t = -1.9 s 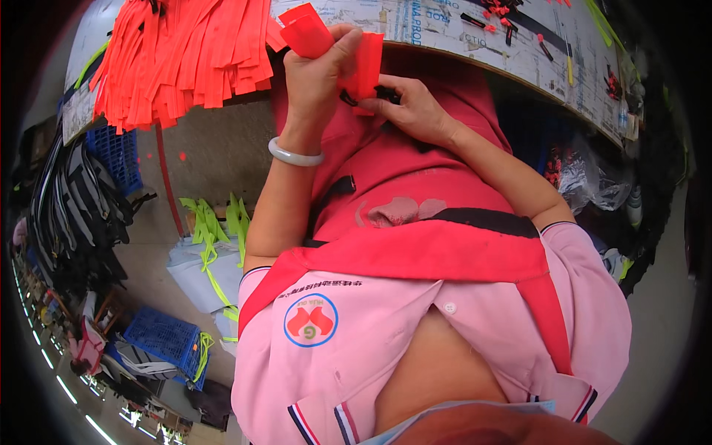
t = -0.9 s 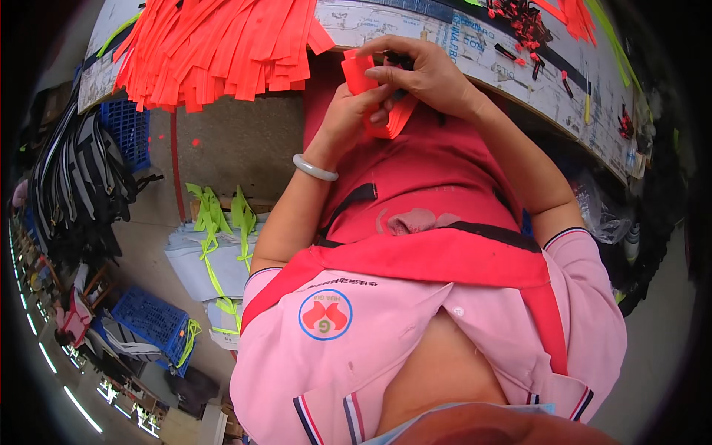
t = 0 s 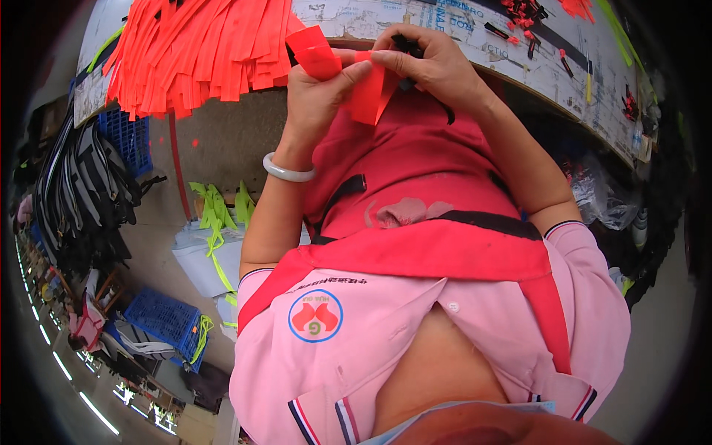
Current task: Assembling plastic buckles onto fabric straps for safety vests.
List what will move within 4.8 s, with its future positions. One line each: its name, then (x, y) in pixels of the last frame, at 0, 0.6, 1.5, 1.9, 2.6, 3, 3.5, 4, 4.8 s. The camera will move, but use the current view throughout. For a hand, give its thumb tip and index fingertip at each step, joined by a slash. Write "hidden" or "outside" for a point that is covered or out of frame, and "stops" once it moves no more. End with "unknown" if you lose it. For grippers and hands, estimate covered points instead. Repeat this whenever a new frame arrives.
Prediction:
bunch of orange fabric straps: (350, 83) (365, 100) (362, 111) (358, 114) (362, 110) (365, 89) (368, 100) (368, 104) (372, 105)
handful of black and orange buckles: (409, 53) (397, 72) (416, 94) (434, 99) (424, 83) (445, 74) (427, 77) (427, 79) (431, 82)
orange fabric strap: hidden hidden hidden hidden hidden (391, 83) (392, 99) (389, 105) (389, 106)
black and orange buckle: hidden hidden (392, 82) (385, 75) (385, 74) (416, 80) (393, 68) (393, 78) (390, 77)
left hand: (365, 67)/(367, 59) (369, 82)/(362, 82) (377, 91)/(381, 90) (367, 90)/(371, 89) (376, 95)/(379, 87) (378, 69)/(372, 47) (373, 74)/(380, 65) (379, 81)/(384, 73) (380, 82)/(387, 73)
right hand: (380, 56)/(379, 57) (380, 82)/(380, 93) (377, 59)/(387, 83) (405, 65)/(382, 85) (405, 57)/(382, 64) (418, 54)/(409, 69) (400, 68)/(390, 65) (398, 85)/(393, 76) (400, 82)/(399, 70)

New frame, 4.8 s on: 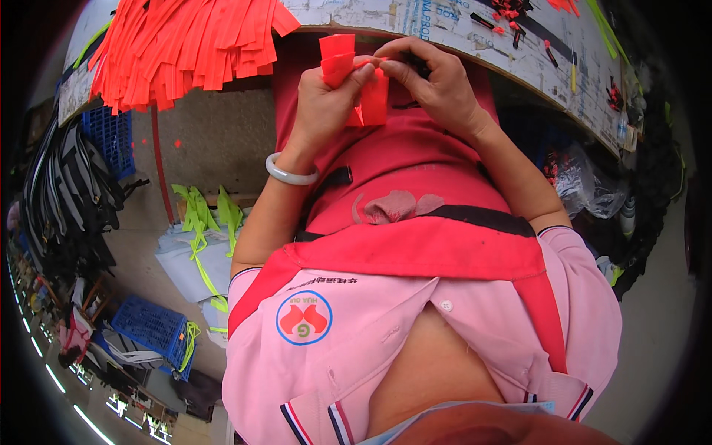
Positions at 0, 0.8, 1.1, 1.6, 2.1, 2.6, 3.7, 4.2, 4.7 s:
bunch of orange fabric straps: (358, 91) (369, 94) (366, 94) (363, 97) (347, 94) (340, 98) (344, 103) (356, 106) (357, 105)
handful of black and orange buckles: (418, 67) (420, 75) (419, 74) (412, 74) (428, 72) (416, 72) (409, 68) (409, 82) (407, 81)
orange fabric strap: (376, 91) (381, 98) (379, 98) (377, 99) (380, 84) (380, 91) (371, 99) (371, 108) (368, 111)
black and orange buckle: (377, 62) hidden hidden hidden (352, 85) (346, 91) (380, 88) (383, 101) (375, 105)
left hand: (366, 68)/(373, 60) (375, 76)/(379, 70) (372, 73)/(377, 66) (370, 75)/(378, 69) (354, 70)/(363, 58) (346, 70)/(364, 68) (360, 78)/(366, 77) (368, 92)/(373, 82) (370, 92)/(373, 83)
right hand: (387, 66)/(386, 56) (389, 73)/(383, 58) (392, 73)/(383, 58) (388, 78)/(374, 65) (398, 71)/(393, 67) (385, 72)/(385, 73) (377, 68)/(372, 61) (371, 93)/(374, 75) (370, 91)/(373, 75)

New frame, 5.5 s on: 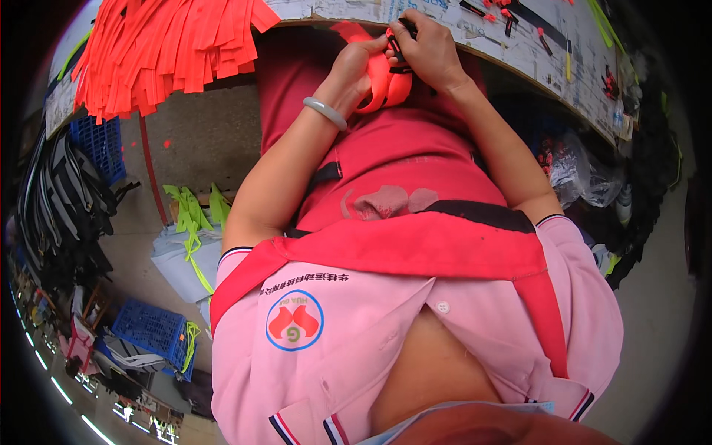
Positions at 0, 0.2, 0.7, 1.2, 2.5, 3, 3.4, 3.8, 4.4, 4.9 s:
bunch of orange fabric straps: (376, 78) (383, 80) (363, 87) (337, 73) (345, 87) (350, 74) (349, 77) (349, 80) (338, 77) (323, 72)
handful of black and orange buckles: (407, 31) (401, 24) (412, 47) (384, 69) (352, 42) (382, 21) (382, 44) (377, 48) (376, 65) (416, 80)
orange fabric strap: (398, 85) (401, 81) (386, 81) (368, 59) hidden hidden hidden hidden hidden hidden
black and orange buckle: (395, 49) (390, 44) (366, 62) (353, 89) hidden hidden hidden hidden hidden hidden
left hand: (380, 35)/(391, 37) (385, 31)/(399, 30) (371, 35)/(370, 31) (352, 33)/(355, 31) (355, 69)/(357, 61) (346, 54)/(350, 49) (352, 56)/(355, 52) (359, 55)/(359, 54) (361, 56)/(363, 55) (330, 39)/(333, 37)
right hand: (387, 25)/(393, 32) (395, 15)/(402, 19) (383, 46)/(387, 50) (355, 71)/(349, 62) (335, 56)/(330, 44) (359, 31)/(365, 31) (366, 50)/(367, 50) (367, 55)/(367, 65) (360, 73)/(333, 47) (379, 49)/(360, 63)

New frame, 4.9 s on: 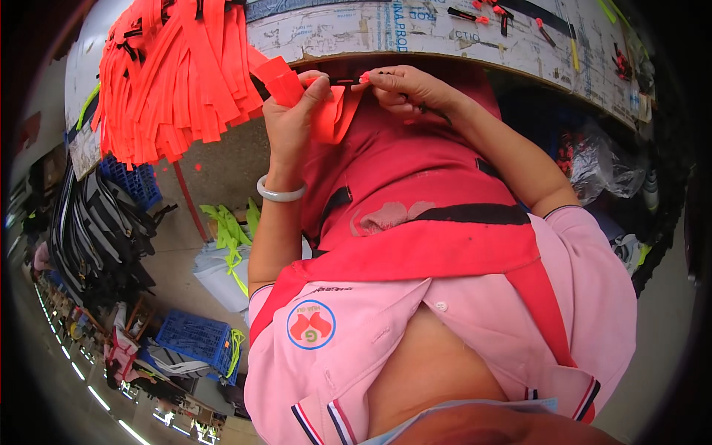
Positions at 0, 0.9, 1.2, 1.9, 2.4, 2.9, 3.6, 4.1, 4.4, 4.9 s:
bunch of orange fabric straps: (323, 113) (332, 119) (334, 120) (334, 122) (333, 125) (336, 125) (327, 122) (320, 128) (322, 129) (323, 134)
handful of black and orange buckles: (414, 105) (392, 83) (382, 81) (389, 90) (383, 87) (384, 88) (383, 93) stops
orange fabric strap: hidden (351, 113) (348, 118) (348, 122) (346, 127) (349, 126) (351, 114) (357, 119) (358, 122) (360, 126)
black and orange buckle: (352, 81) (363, 77) (361, 89) (357, 93) (357, 108) (363, 112) (345, 117) (333, 126) (337, 129) (350, 131)
left hand: (322, 81)/(326, 77) (330, 88)/(338, 82) (337, 90)/(345, 84) (340, 93)/(347, 86) (340, 94)/(347, 87) (344, 99)/(348, 87) (336, 98)/(341, 89) (320, 103)/(333, 94) (326, 108)/(337, 100) (330, 115)/(339, 110)
right hand: (373, 80)/(358, 94) (358, 75)/(348, 69) (355, 83)/(349, 80) (361, 81)/(347, 80) (359, 85)/(348, 85) (354, 88)/(351, 87) (352, 87)/(357, 90) (352, 101)/(353, 99) (353, 106)/(356, 106) (353, 111)/(356, 109)

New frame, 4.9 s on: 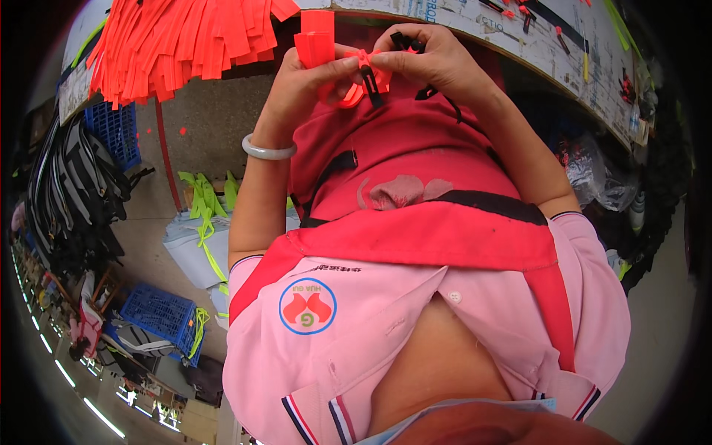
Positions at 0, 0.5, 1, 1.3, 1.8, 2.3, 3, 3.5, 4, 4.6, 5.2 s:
bunch of orange fabric straps: (339, 80) (335, 82) (335, 83) (334, 84) (336, 82) (343, 77) (348, 82) (357, 81) (393, 65) (397, 65) (361, 49)
handful of black and orange buckles: (409, 51) (406, 52) (401, 55) (396, 54) (399, 48) (405, 55) (403, 65) (408, 64) (430, 27) (429, 14) (407, 76)
orange fabric strap: (380, 78) (373, 82) (375, 83) (371, 84) (369, 84) (371, 85) (365, 90) (370, 91) (418, 75) (418, 71) (393, 54)
black and orange buckle: (369, 81) (373, 75) (367, 85) (367, 82) (370, 69) (376, 74) (375, 83) (378, 82) (414, 46) (414, 43) hidden
left hand: (352, 60)/(361, 59) (346, 55)/(355, 54) (346, 60)/(354, 62) (338, 58)/(351, 55) (344, 52)/(354, 53) (362, 64)/(367, 57) (363, 66)/(366, 55) (366, 65)/(369, 57) (398, 27)/(407, 31) (400, 24)/(404, 23) (381, 32)/(384, 31)
right hand: (378, 59)/(379, 61) (374, 57)/(374, 58) (372, 64)/(376, 65) (367, 64)/(371, 62) (366, 50)/(366, 51) (367, 56)/(363, 44) (367, 67)/(366, 54) (371, 68)/(371, 56) (412, 20)/(413, 27) (410, 9)/(417, 12) (383, 73)/(383, 65)

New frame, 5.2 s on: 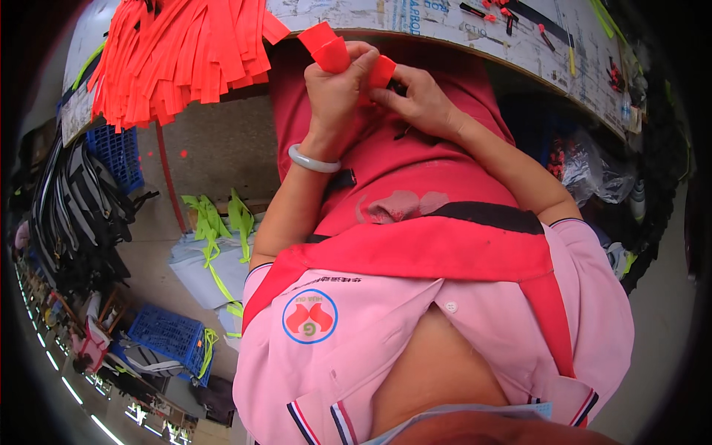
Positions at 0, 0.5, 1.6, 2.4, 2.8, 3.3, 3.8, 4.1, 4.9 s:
bunch of orange fabric straps: (350, 69) (331, 116) (357, 76) (355, 70) (352, 80) (359, 93) (341, 96) (344, 100) (353, 101)
handful of black and orange buckles: (397, 91) hidden (395, 48) (397, 40) (395, 61) (389, 60) (406, 94) (410, 85) (404, 66)
orange fabric strap: (382, 71) (234, 3) hidden hidden hidden hidden hidden hidden hidden
left hand: (368, 51)/(372, 49) (302, 76)/(308, 72) (361, 70)/(373, 71) (350, 53)/(350, 41) (361, 65)/(363, 61) (380, 81)/(380, 71) (347, 72)/(349, 67) (356, 82)/(359, 75) (361, 78)/(366, 69)
right hand: (373, 91)/(373, 82) outside (370, 50)/(371, 54) (369, 39)/(364, 39) (377, 67)/(374, 61) (369, 50)/(372, 66) (379, 58)/(376, 88) (384, 61)/(377, 77) (377, 68)/(372, 71)

